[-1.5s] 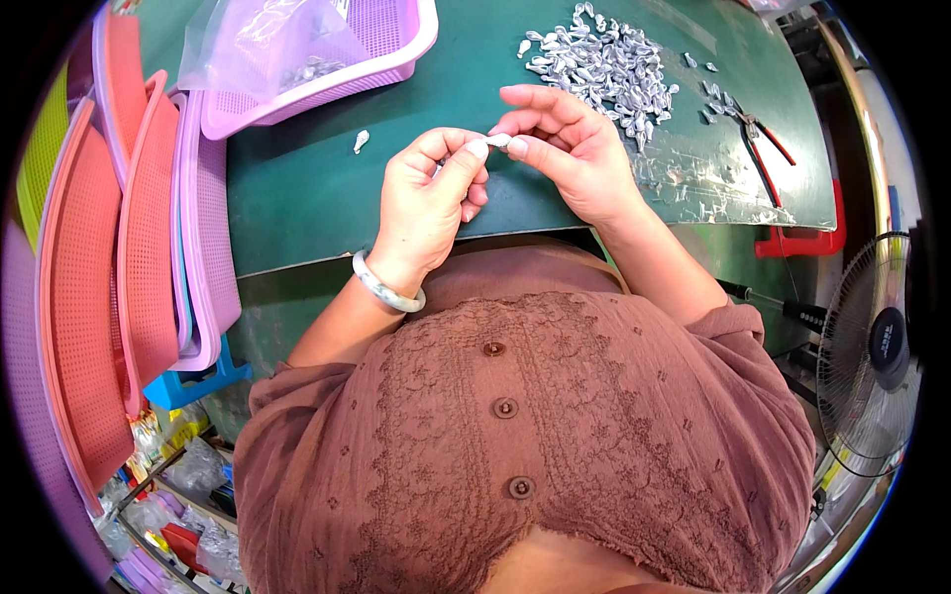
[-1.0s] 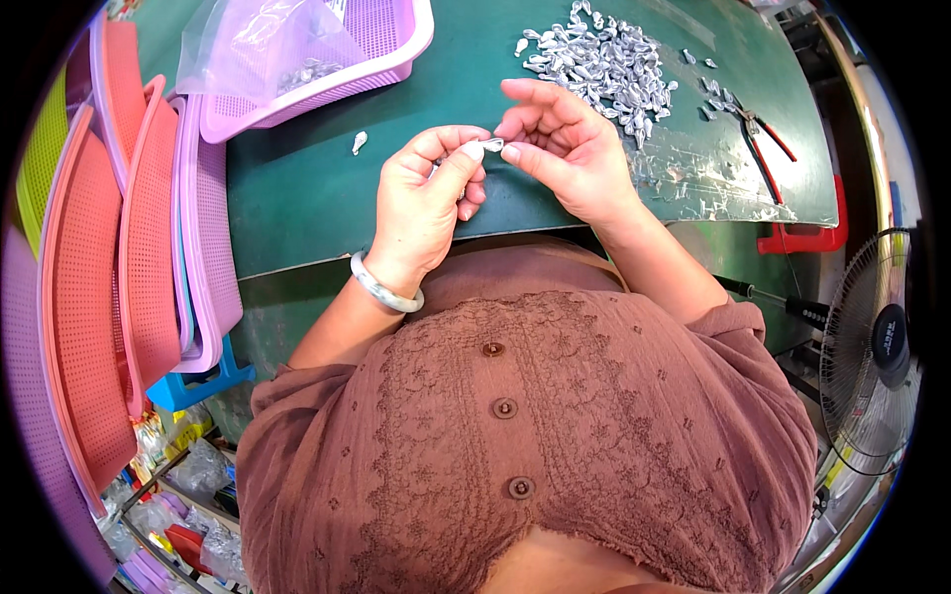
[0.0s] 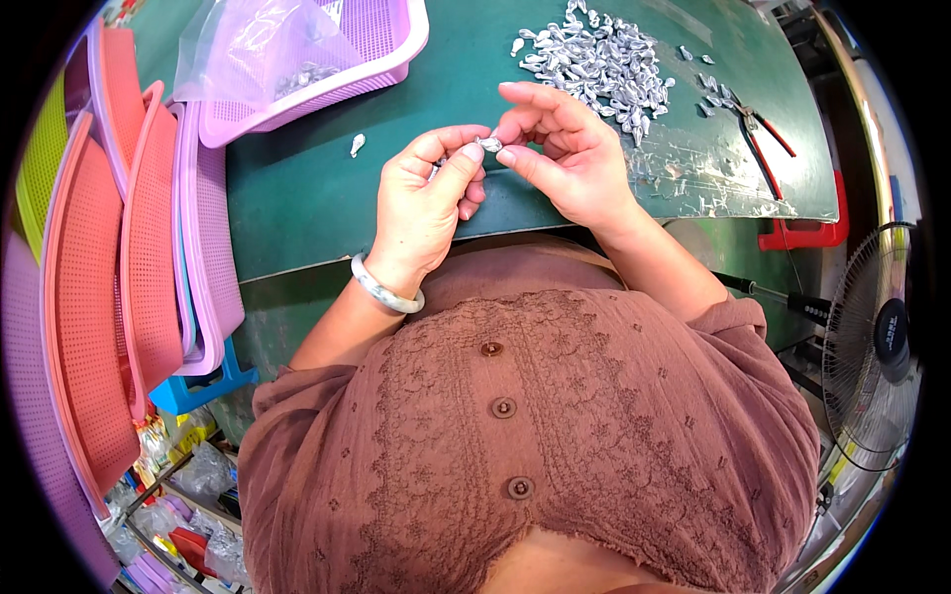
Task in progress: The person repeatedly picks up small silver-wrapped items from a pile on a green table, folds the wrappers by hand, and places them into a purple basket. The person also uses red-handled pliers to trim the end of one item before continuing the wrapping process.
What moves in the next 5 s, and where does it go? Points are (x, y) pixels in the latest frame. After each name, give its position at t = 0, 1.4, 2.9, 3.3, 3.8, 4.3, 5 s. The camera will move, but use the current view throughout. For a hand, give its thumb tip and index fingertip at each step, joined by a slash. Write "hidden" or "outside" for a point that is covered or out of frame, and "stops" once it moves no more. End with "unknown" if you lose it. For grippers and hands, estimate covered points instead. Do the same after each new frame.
left hand: (476, 148)/(485, 137) outside (512, 142)/(510, 131) (517, 147)/(514, 133) (521, 143)/(515, 135) (505, 133)/(503, 135) (497, 136)/(500, 126)
right hand: (507, 154)/(502, 92) (557, 126)/(541, 96) (532, 146)/(534, 80) (532, 145)/(529, 83) (533, 147)/(528, 84) (529, 145)/(533, 78) (531, 147)/(538, 76)

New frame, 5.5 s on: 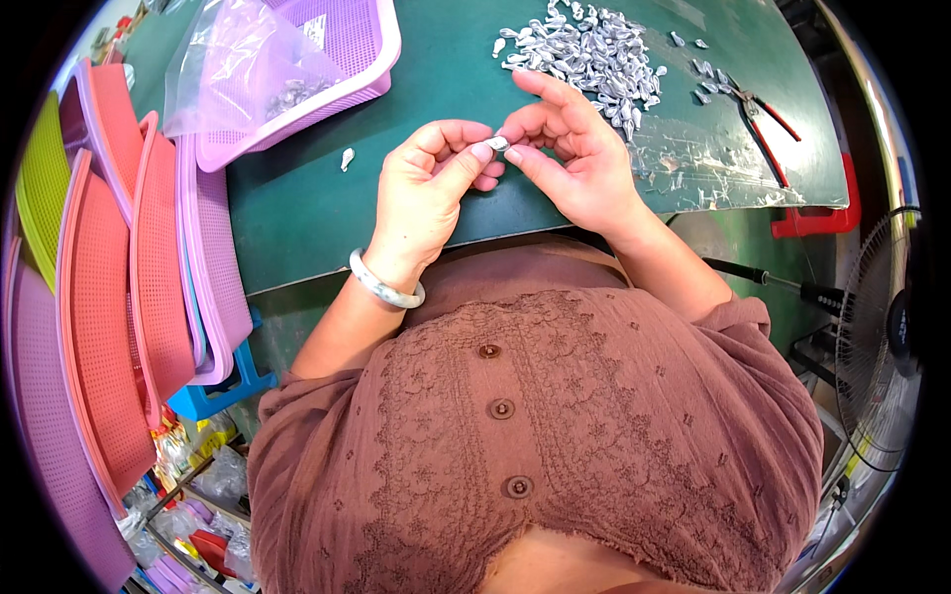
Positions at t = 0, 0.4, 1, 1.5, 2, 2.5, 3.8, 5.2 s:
small silver teardrop piece: hidden hidden hidden (509, 134) (496, 125) (493, 135) (701, 45) hidden
left hand: (486, 144)/(489, 134) (482, 147)/(491, 139) (458, 145)/(478, 139) (462, 154)/(473, 134) (481, 148)/(487, 142) (482, 142)/(491, 146) stops
right hand: (515, 153)/(516, 75) (515, 152)/(514, 84) (532, 133)/(513, 83) (516, 138)/(493, 92) (513, 125)/(503, 74) (510, 135)/(500, 78) (705, 52)/(707, 27) (535, 129)/(503, 102)

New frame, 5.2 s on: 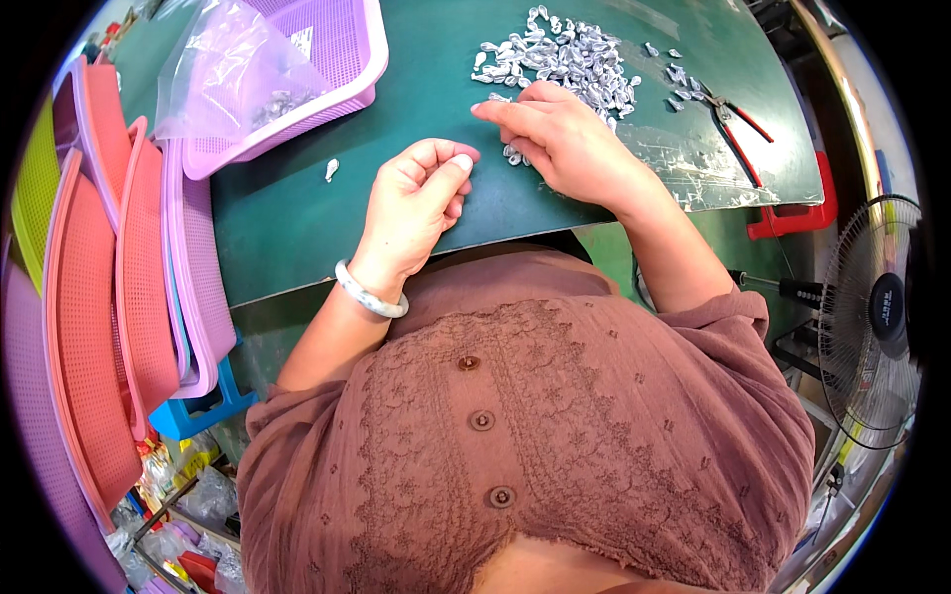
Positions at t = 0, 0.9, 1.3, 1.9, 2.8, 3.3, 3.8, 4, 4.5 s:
right hand: (515, 139)/(485, 113) (493, 151)/(474, 99) (495, 145)/(487, 85) (491, 157)/(472, 99) (492, 165)/(470, 103) (492, 166)/(470, 113) (492, 167)/(471, 111) (492, 168)/(471, 110) (492, 163)/(472, 96)

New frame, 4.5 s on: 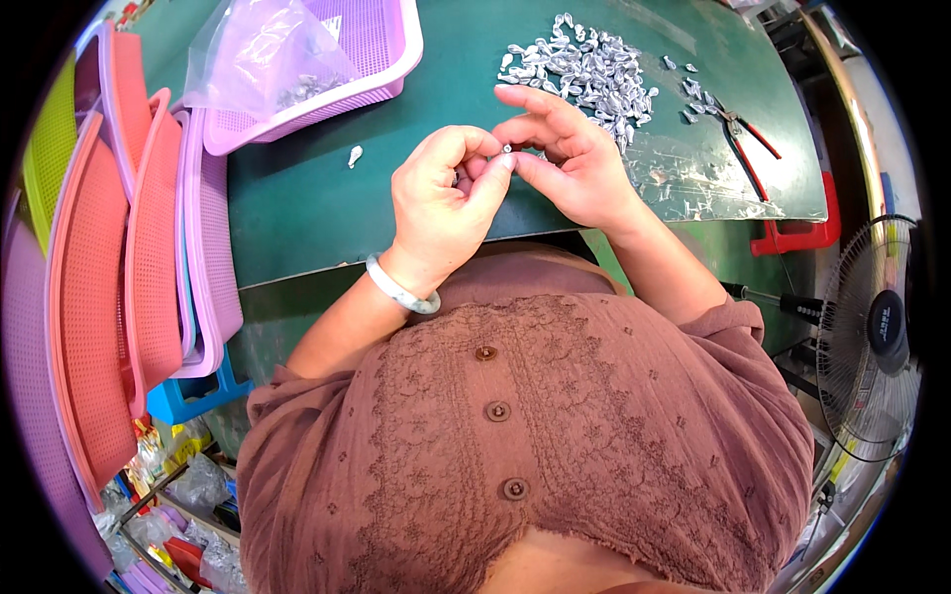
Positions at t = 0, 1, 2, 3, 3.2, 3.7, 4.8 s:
small silver teardrop piece: (507, 148) (504, 152) (494, 158) (476, 151) (474, 174) hidden hidden
small silver teardrop piece: hidden hidden hidden hidden hidden (530, 154) (499, 173)
left hand: (504, 162)/(493, 154) (499, 167)/(491, 159) (475, 152)/(480, 160) (460, 150)/(476, 142) (461, 148)/(478, 143) (480, 158)/(490, 153) (488, 146)/(491, 169)
right hand: (516, 160)/(502, 93) (514, 164)/(499, 96) (511, 164)/(507, 93) (570, 139)/(561, 86) (571, 153)/(556, 102) (544, 158)/(522, 116) (512, 167)/(494, 112)

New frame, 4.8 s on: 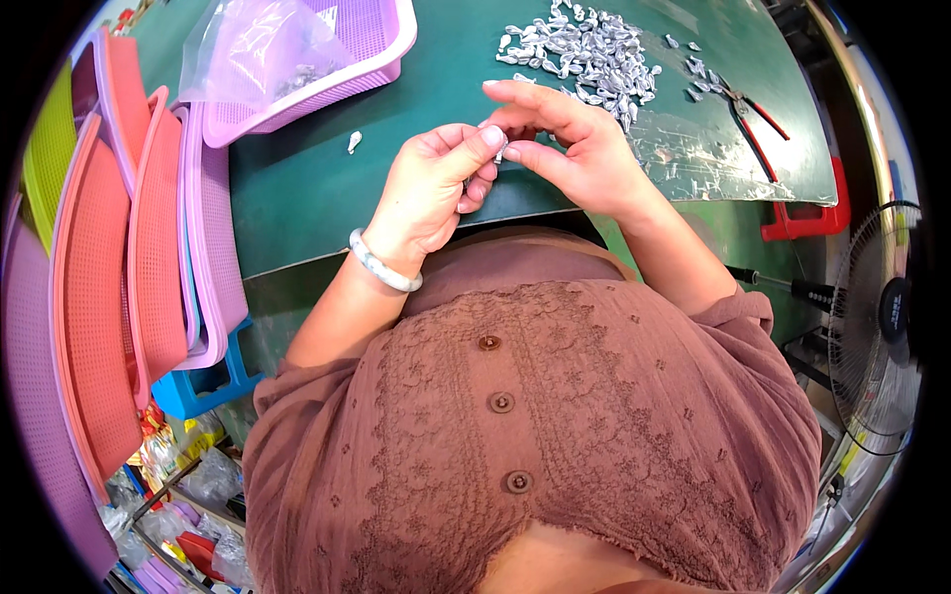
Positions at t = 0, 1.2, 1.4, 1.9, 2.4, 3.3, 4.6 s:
left hand: (487, 126)/(491, 149) (479, 138)/(492, 150) (479, 137)/(491, 150) (483, 138)/(492, 149) (486, 142)/(492, 140) (496, 149)/(496, 133) (467, 134)/(480, 132)
right hand: (512, 146)/(491, 91) (519, 140)/(506, 85) stops

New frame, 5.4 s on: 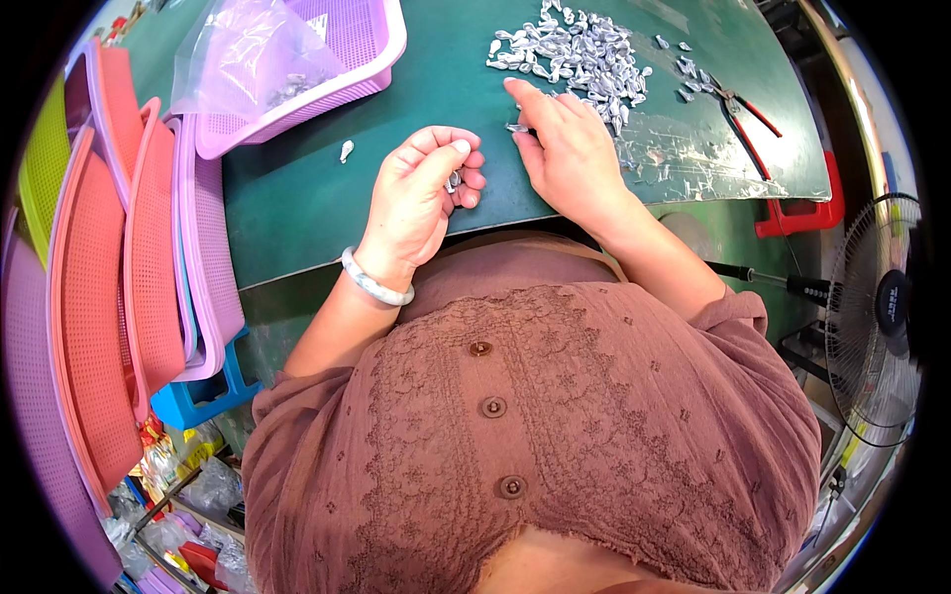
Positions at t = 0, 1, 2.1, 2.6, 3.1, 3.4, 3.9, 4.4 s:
small silver teardrop piece: (517, 128) (493, 144) (496, 149) (489, 150) (486, 152) (483, 154) (471, 148) (449, 160)
left hand: (460, 142)/(474, 142) (480, 149)/(482, 144) (476, 145)/(481, 152) (474, 147)/(486, 149) (474, 148)/(485, 143) (472, 149)/(481, 137) (456, 144)/(468, 137) (439, 139)/(457, 134)
right hand: (521, 137)/(515, 88) (505, 146)/(498, 102) (510, 157)/(499, 94) (507, 157)/(503, 92) (503, 162)/(498, 95) (501, 162)/(499, 94) (511, 143)/(515, 69) (520, 115)/(499, 77)

